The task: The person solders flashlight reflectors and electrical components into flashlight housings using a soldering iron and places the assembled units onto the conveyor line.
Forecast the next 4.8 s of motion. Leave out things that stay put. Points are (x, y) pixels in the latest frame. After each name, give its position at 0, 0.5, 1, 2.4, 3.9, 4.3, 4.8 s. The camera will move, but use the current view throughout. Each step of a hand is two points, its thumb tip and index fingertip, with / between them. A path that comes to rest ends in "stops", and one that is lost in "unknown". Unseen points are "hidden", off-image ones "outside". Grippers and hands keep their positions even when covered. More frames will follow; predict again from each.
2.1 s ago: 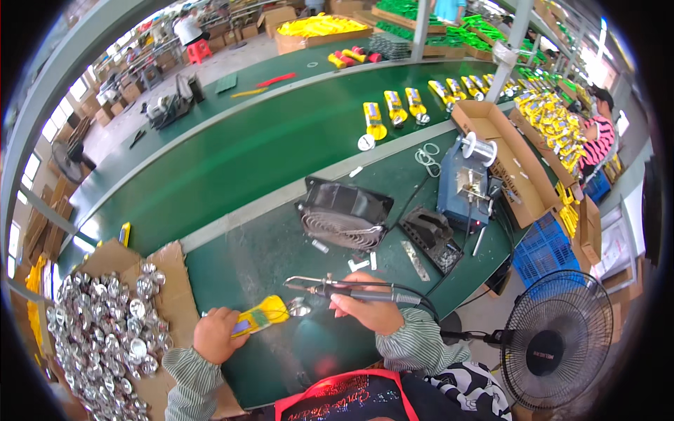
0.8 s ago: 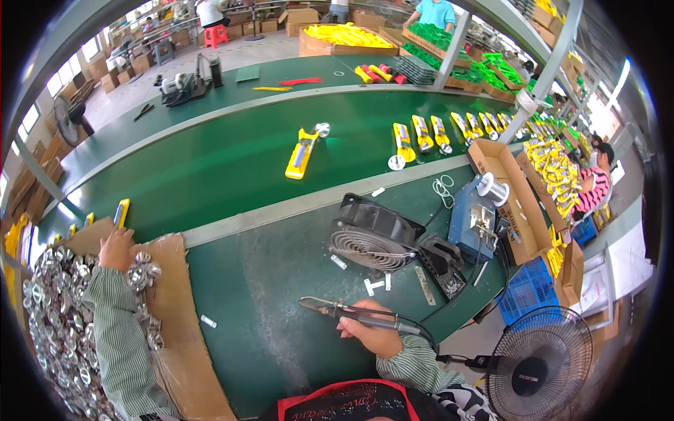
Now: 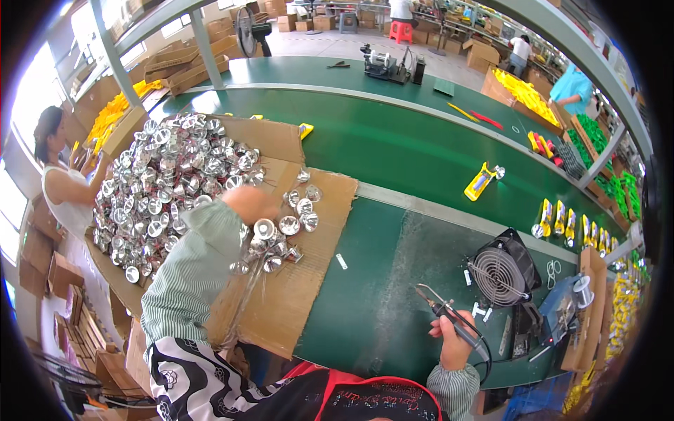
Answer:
soldering iron: (453, 319) (432, 309) (426, 299) (436, 303) (434, 308) (435, 307) (422, 303)
heap of silver reflectors: (179, 189) (222, 188) (226, 189) (182, 194) (190, 194) (193, 193) (199, 204)
left hand: (274, 211)/(269, 202) (224, 145)/(227, 138) (222, 148)/(213, 148) (263, 175)/(256, 164) (277, 186)/(269, 186) (304, 175)/(305, 165) (293, 168)/(296, 160)
right hand: (443, 318)/(449, 314) (424, 300)/(433, 293) (415, 295)/(425, 286) (426, 299)/(433, 290) (423, 299)/(430, 291) (422, 297)/(431, 287) (413, 299)/(423, 288)

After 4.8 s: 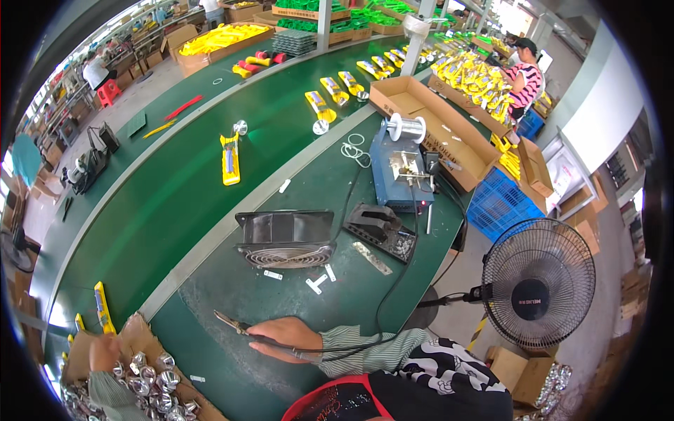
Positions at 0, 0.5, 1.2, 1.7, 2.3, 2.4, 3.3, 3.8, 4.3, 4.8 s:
soldering iron: (265, 341) (263, 338) (280, 311) (288, 318) (283, 335) (283, 337) (285, 348) (298, 354) stops
yellow flashlight housing: (103, 307) (100, 297) (189, 326) (237, 363) stops
silver flashlight reflector: hidden hidden hidden hidden (181, 377) (181, 375) (194, 387) (240, 391) (246, 389) (247, 389)
left hand: (115, 345)/(111, 335) (106, 311)/(91, 291) (207, 341)/(186, 309) (207, 372)/(196, 359) (197, 387)/(195, 387) (198, 386)/(195, 386) (201, 385)/(197, 383) (244, 387)/(242, 389) (249, 386)/(247, 387) (250, 387)/(248, 388)
right hand: (256, 348)/(250, 333) (254, 344)/(248, 329) (275, 322)/(272, 306) (277, 327)/(273, 309) (276, 346)/(270, 330) unknown

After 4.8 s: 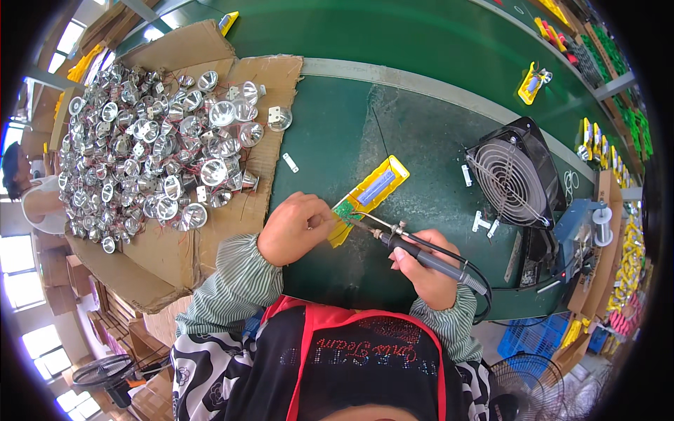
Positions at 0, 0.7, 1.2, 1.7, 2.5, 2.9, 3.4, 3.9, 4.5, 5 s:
soldering iron: (416, 253) (425, 252) (419, 252) (415, 250) (432, 246) (491, 246) (479, 251) (451, 256) (427, 260) (423, 257)
yellow flashlight housing: (368, 198) (368, 198) (368, 198) (368, 198) (368, 198) (364, 202) (348, 212) (358, 217) stops
silver flashlight reflector: (315, 220) (313, 219) (317, 219) (316, 220) (316, 221) (313, 229) (351, 252) stops
left hand: (330, 225)/(326, 223) (329, 225)/(326, 221) (330, 219)/(325, 215) (332, 222)/(328, 219) (330, 221)/(329, 218) (355, 195)/(376, 188) (332, 222)/(326, 202) (345, 214)/(344, 210) (344, 223)/(343, 219) (345, 222)/(342, 218)
right hand: (398, 253)/(403, 243) (411, 255)/(417, 242) (401, 252)/(407, 241) (397, 251)/(402, 239) (427, 253)/(434, 243) (481, 241)/(484, 231) (475, 250)/(482, 240) (440, 264)/(451, 248) (412, 263)/(418, 252) (407, 259)/(412, 248)

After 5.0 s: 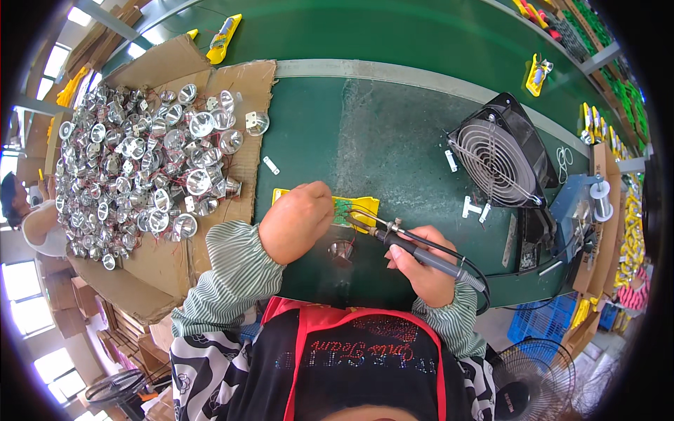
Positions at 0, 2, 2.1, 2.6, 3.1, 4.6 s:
soldering iron: (411, 248) (464, 228) (470, 229) (454, 216) (449, 222) (434, 258)
yellow flashlight housing: (334, 209) (337, 122) (379, 56) (462, 35) stops
yellow flashlight housing: (223, 38) (223, 38) (223, 38) (223, 38) (236, 38) (359, 201)
silver flashlight reflector: (341, 249) (381, 155) (421, 74) (495, 49) stops
left hand: (329, 219)/(326, 216) (297, 152)/(291, 127) (351, 87)/(329, 75) (375, 15)/(369, 2) (227, 50)/(220, 27) (220, 215)/(229, 199)
right hand: (394, 251)/(399, 240) (456, 228)/(462, 218) (458, 229)/(466, 220) (437, 212)/(442, 203) (432, 210)/(433, 203) (414, 260)/(421, 247)

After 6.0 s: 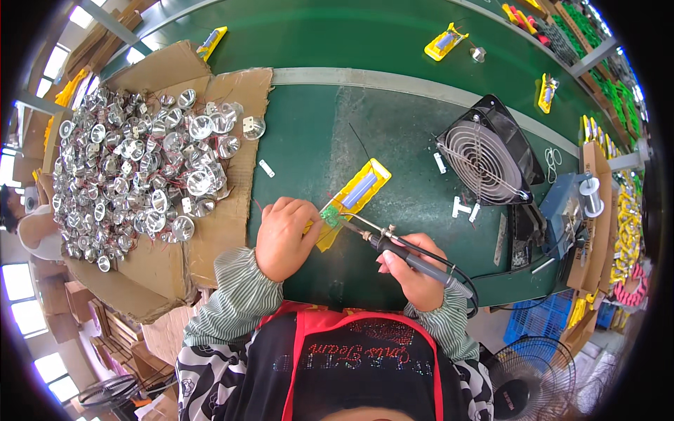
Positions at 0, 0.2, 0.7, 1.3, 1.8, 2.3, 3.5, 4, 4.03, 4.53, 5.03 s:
soldering iron: (402, 255) (399, 250) (397, 252) (404, 259) (413, 260) (417, 262) (437, 210) (427, 238) (427, 241) (421, 270) (404, 261)
silver flashlight reflector: hidden hidden hidden (287, 223) (273, 217) (268, 202) hidden hidden hidden (310, 230) (307, 234)
left hand: (315, 226)/(313, 221) (315, 225)/(313, 220) (315, 227)/(311, 223) (300, 222)/(297, 219) (258, 214)/(250, 202) (282, 201)/(270, 197) (302, 220)/(302, 215) (309, 228)/(307, 224) (309, 229)/(308, 224) (317, 230)/(315, 225) (314, 235)/(312, 229)
right hand: (388, 257)/(393, 244) (385, 252)/(390, 239) (381, 254)/(385, 241) (381, 254)/(385, 247) (389, 257)/(392, 248) (394, 259)/(396, 251) (415, 208)/(419, 198) (401, 236)/(407, 223) (400, 239)/(405, 226) (408, 273)/(412, 259) (390, 263)/(394, 251)

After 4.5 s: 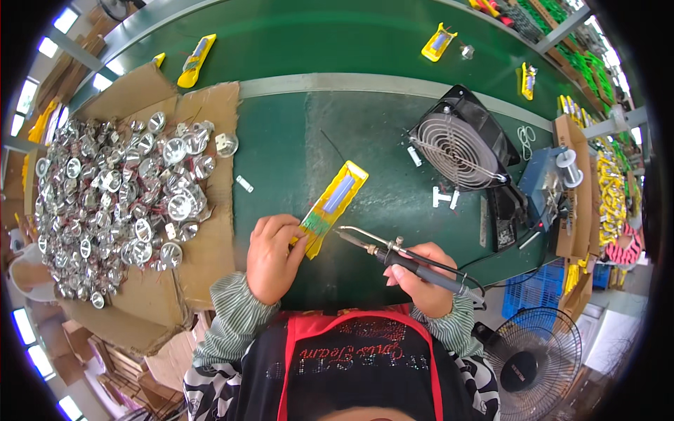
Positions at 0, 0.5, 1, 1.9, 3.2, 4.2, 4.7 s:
soldering iron: (409, 265) (391, 258) (387, 255) (388, 256) (416, 251) (434, 249) (415, 252)
yellow flashlight housing: (331, 206) (331, 206) (331, 206) (331, 206) (331, 206) (302, 215) (307, 222)
silver flashlight reflector: (294, 241) (292, 245) (290, 249) hidden (286, 250) (364, 223) (358, 214)
right hand: (396, 270)/(399, 256) (377, 262)/(379, 251) (372, 257)/(376, 248) (373, 259)/(376, 248) (401, 254)/(405, 242) (413, 249)/(417, 239) (398, 257)/(401, 243)

